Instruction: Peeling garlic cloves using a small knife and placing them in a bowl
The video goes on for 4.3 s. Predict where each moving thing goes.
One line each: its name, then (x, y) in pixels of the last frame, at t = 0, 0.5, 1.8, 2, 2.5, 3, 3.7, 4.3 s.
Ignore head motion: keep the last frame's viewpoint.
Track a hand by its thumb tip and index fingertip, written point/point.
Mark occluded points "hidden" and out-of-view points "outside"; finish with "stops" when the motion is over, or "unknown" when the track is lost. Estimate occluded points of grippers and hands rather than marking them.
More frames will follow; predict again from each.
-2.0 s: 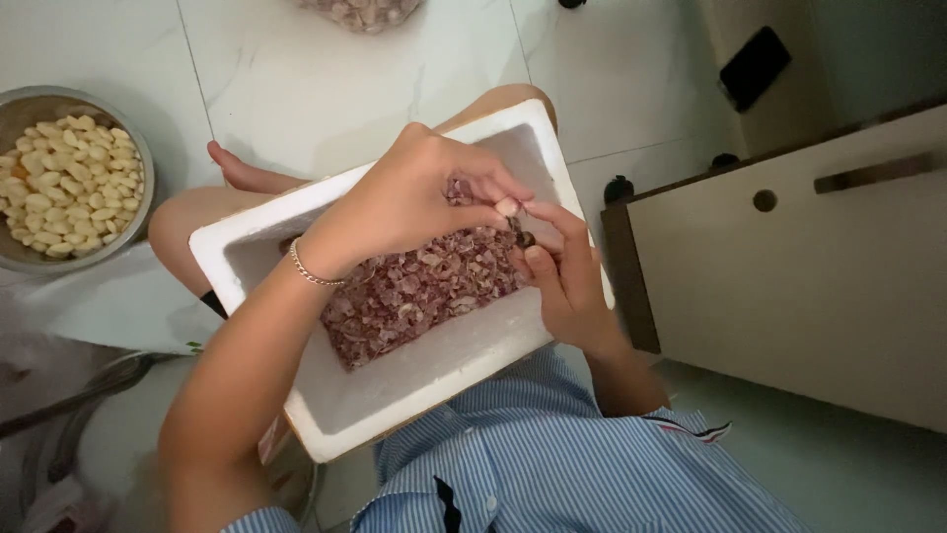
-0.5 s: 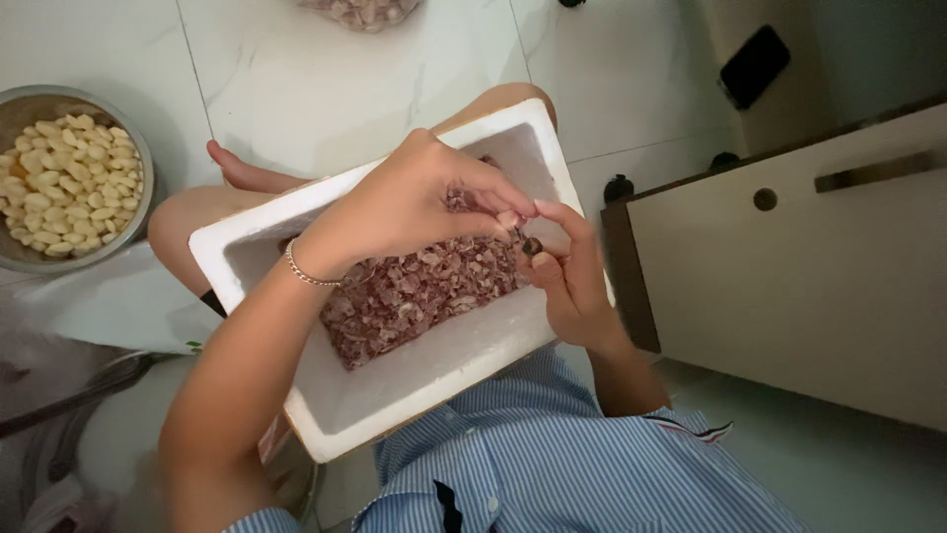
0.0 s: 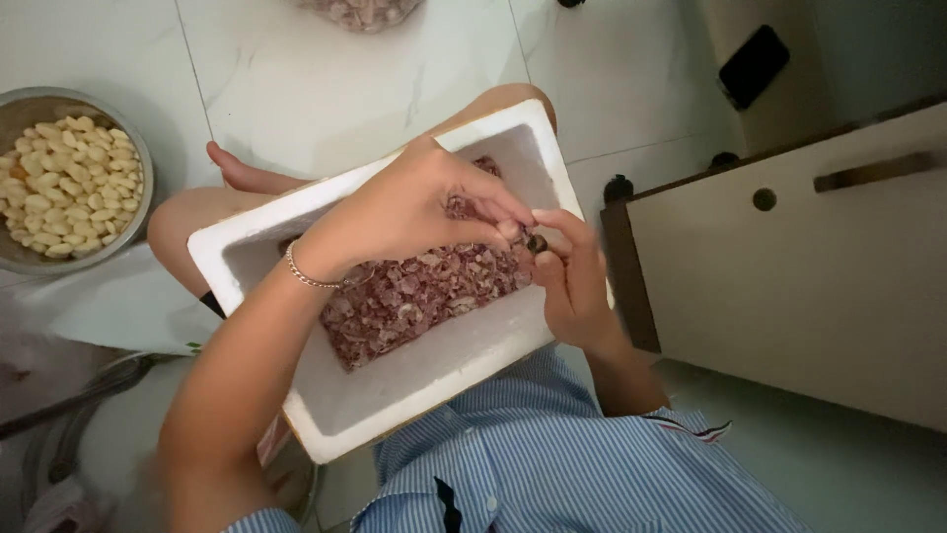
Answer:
small knife: (534, 243) (534, 242) (535, 235) (537, 233) (537, 232) (519, 258) (478, 287) (546, 242)
garlic clove: (509, 230) (509, 230) (511, 221) (513, 218) (513, 203) (510, 175) (512, 206) (511, 208)
left hand: (513, 248)/(534, 229) (512, 252)/(535, 229) (518, 245)/(546, 199) (520, 241)/(537, 205) (520, 225)/(538, 198) (515, 192)/(539, 170) (520, 225)/(536, 201) (522, 231)/(518, 210)
right hand: (547, 254)/(539, 211) (545, 258)/(539, 216) (543, 248)/(531, 219) (547, 245)/(530, 214) (551, 242)/(532, 217) (508, 270)/(511, 228) (483, 293)/(476, 269) (546, 258)/(549, 218)

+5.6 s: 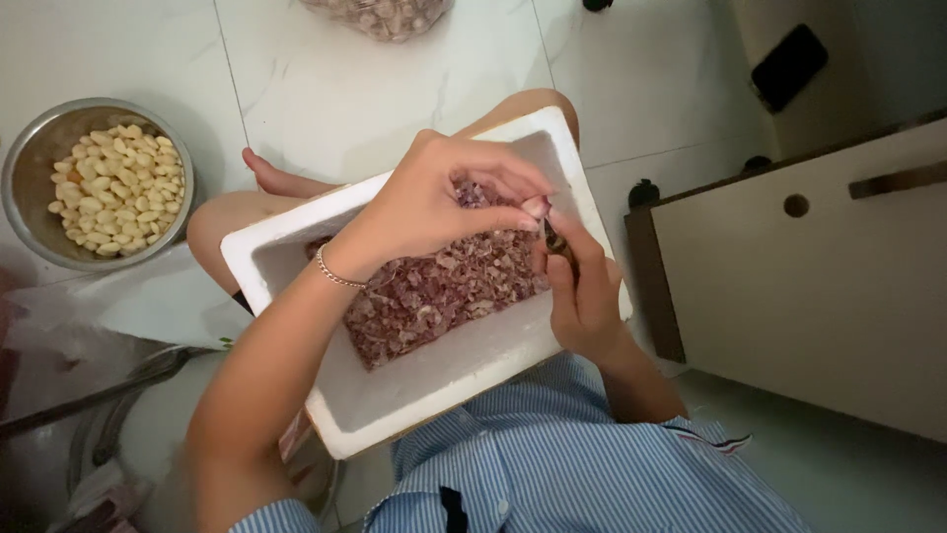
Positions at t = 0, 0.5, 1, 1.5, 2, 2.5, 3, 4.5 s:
small knife: (553, 238) (557, 237) (556, 233) (559, 233) (562, 232) (565, 231) (568, 231) (529, 256)
garlic clove: (536, 207) (539, 201) (540, 200) (540, 202) (540, 202) (541, 205) (543, 203) (513, 159)
left hand: (545, 231)/(555, 198) (549, 217)/(557, 200) (543, 211)/(554, 194) (545, 211)/(547, 194) (548, 210)/(546, 197) (551, 211)/(552, 199) (551, 212)/(549, 201) (508, 156)/(540, 147)
right hand: (559, 257)/(556, 216) (565, 262)/(568, 218) (564, 253)/(558, 213) (566, 252)/(556, 215) (568, 252)/(557, 215) (575, 249)/(565, 211) (573, 249)/(566, 211) (513, 261)/(521, 250)

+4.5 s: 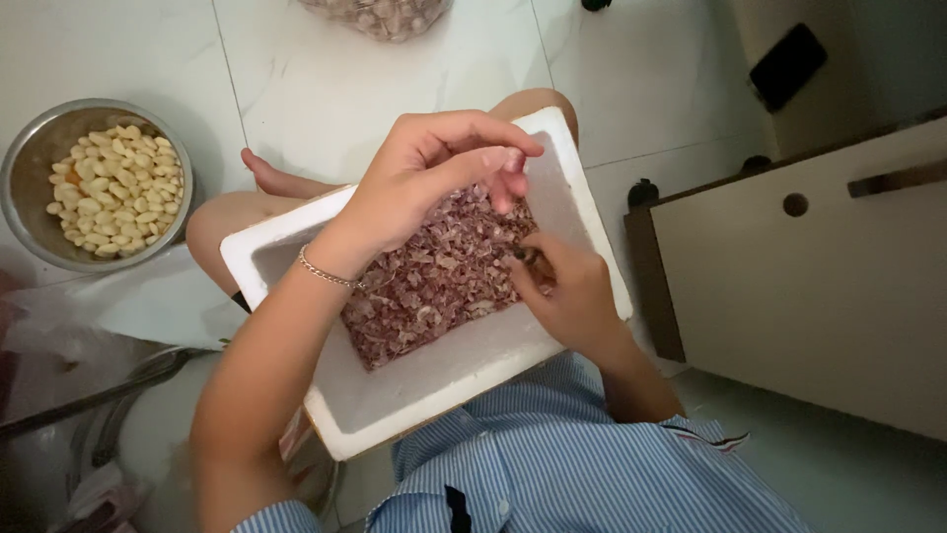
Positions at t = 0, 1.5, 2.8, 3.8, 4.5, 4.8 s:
small knife: (528, 256) (584, 267) (598, 265) (575, 237) (558, 235) (558, 235)
garlic clove: (512, 160) (561, 239) (546, 237) (547, 203) stops
left hand: (507, 157)/(539, 148) (559, 236)/(588, 223) (546, 246)/(558, 243) (549, 220)/(567, 195) stops
right hand: (512, 262)/(520, 250) (561, 244)/(554, 229) (561, 239)/(570, 235) (571, 245)/(580, 202) (559, 245)/(567, 197) (559, 246)/(567, 202)

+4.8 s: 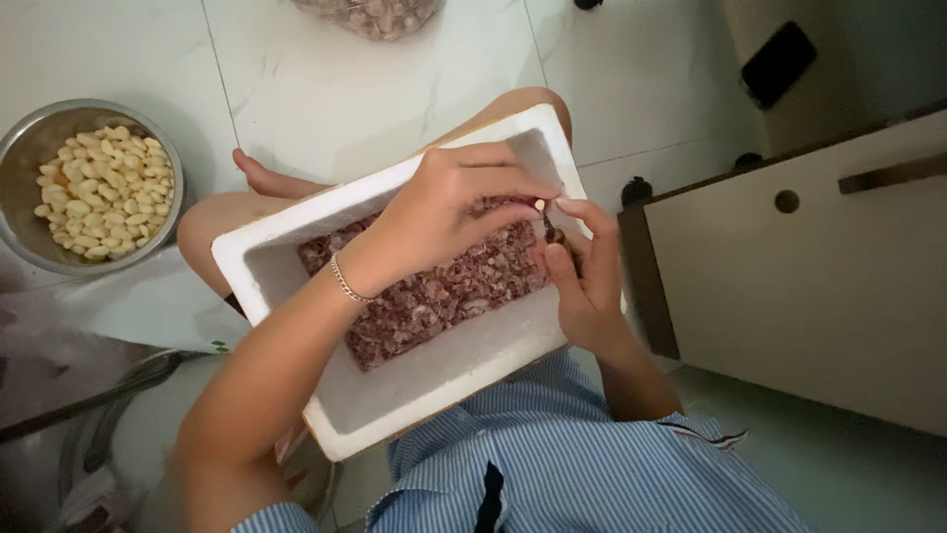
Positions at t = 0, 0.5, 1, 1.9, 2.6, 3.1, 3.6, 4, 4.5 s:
small knife: (552, 232) (550, 229) (560, 230) (562, 236) (561, 234) (563, 234) (566, 233) (574, 232) (590, 228)
right hand: (553, 243)/(561, 200) (555, 244)/(550, 210) (561, 244)/(559, 211) (561, 248)/(579, 206) (559, 248)/(573, 208) (559, 246)/(565, 212) (565, 246)/(565, 212) (575, 248)/(575, 215) (595, 240)/(600, 203)

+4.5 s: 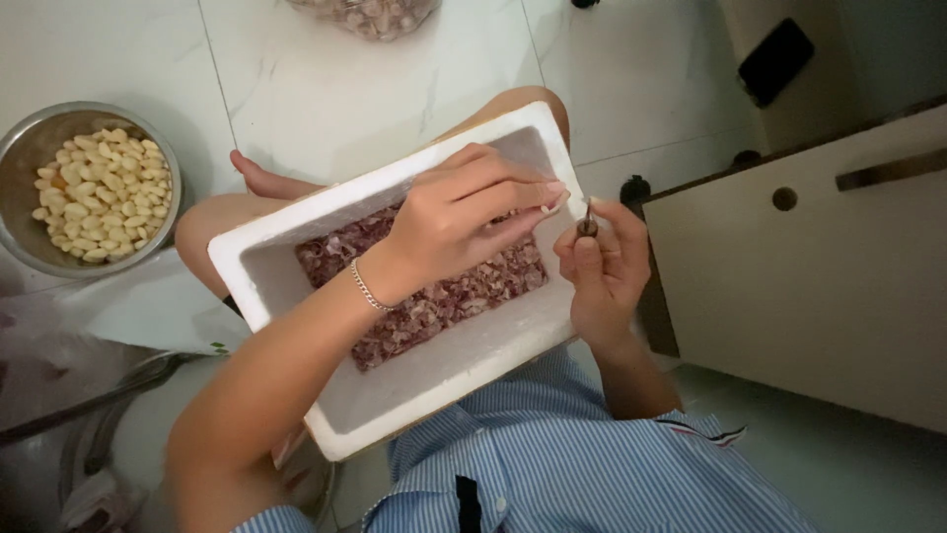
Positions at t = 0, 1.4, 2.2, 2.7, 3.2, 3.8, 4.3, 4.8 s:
small knife: (587, 227) (552, 233) (590, 236) (582, 247) (578, 258) (566, 227) (562, 231) (557, 233)
garlic clove: (550, 204) (535, 178) (548, 216) hidden hidden (545, 199) stops
left hand: (554, 206)/(558, 199) (537, 193)/(540, 166) (539, 222)/(541, 209) (558, 233)/(544, 228) (557, 241)/(566, 206) (549, 204)/(566, 184) (548, 209)/(558, 180) (546, 212)/(561, 180)
right hand: (592, 239)/(597, 202) (539, 232)/(535, 223) (564, 230)/(560, 214) (543, 239)/(554, 221) (525, 245)/(536, 218) (580, 240)/(579, 201) (571, 237)/(558, 200) (570, 238)/(557, 202)

